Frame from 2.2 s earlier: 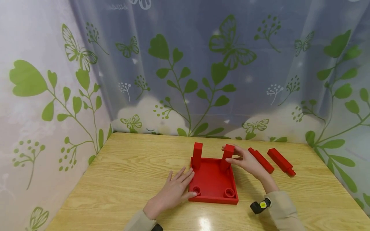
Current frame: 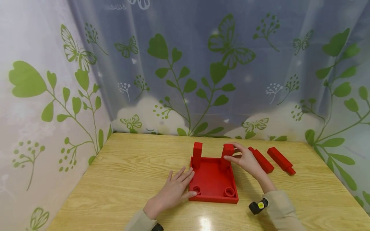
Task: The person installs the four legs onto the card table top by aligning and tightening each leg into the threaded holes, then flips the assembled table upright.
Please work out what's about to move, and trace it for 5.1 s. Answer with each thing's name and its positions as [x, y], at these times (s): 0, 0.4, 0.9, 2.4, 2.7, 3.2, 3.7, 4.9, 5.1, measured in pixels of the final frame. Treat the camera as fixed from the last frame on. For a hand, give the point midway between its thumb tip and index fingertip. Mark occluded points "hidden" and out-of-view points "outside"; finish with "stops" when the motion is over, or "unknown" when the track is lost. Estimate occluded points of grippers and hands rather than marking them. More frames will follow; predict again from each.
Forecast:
right hand: [223, 149] [224, 149] [226, 149] [228, 148] [228, 148] [243, 149] [256, 154] [261, 158] [263, 155]

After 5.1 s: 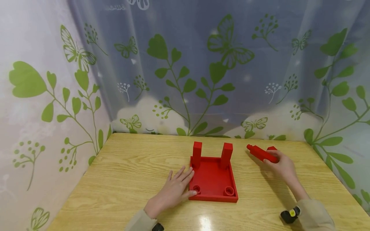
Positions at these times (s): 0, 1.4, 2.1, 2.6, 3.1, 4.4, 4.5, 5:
red table leg: [262, 155] [250, 156] [218, 159] [200, 173] [197, 179] stops
right hand: [262, 154] [249, 148] [216, 151] [199, 162] [194, 169] [190, 172] [189, 172] [194, 172]

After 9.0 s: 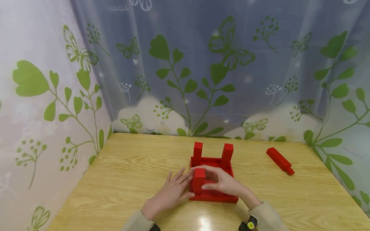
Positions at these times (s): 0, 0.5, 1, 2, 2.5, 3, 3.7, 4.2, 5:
right hand: [196, 175] [191, 176] [196, 175] [195, 175] [196, 175] [196, 174] [207, 171] [231, 162] [262, 146]

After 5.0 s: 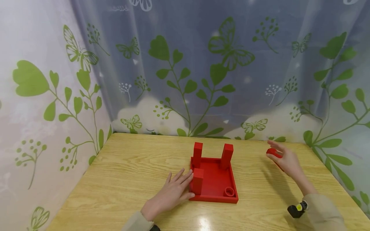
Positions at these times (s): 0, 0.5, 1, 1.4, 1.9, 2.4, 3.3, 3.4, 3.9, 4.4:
red table leg: [278, 160] [278, 160] [278, 160] [277, 159] [274, 154] [270, 157] [257, 161] [255, 162] [243, 171] [234, 178]
right hand: [262, 146] [267, 148] [270, 152] [270, 151] [267, 147] [263, 148] [253, 154] [252, 154] [240, 162] [232, 168]

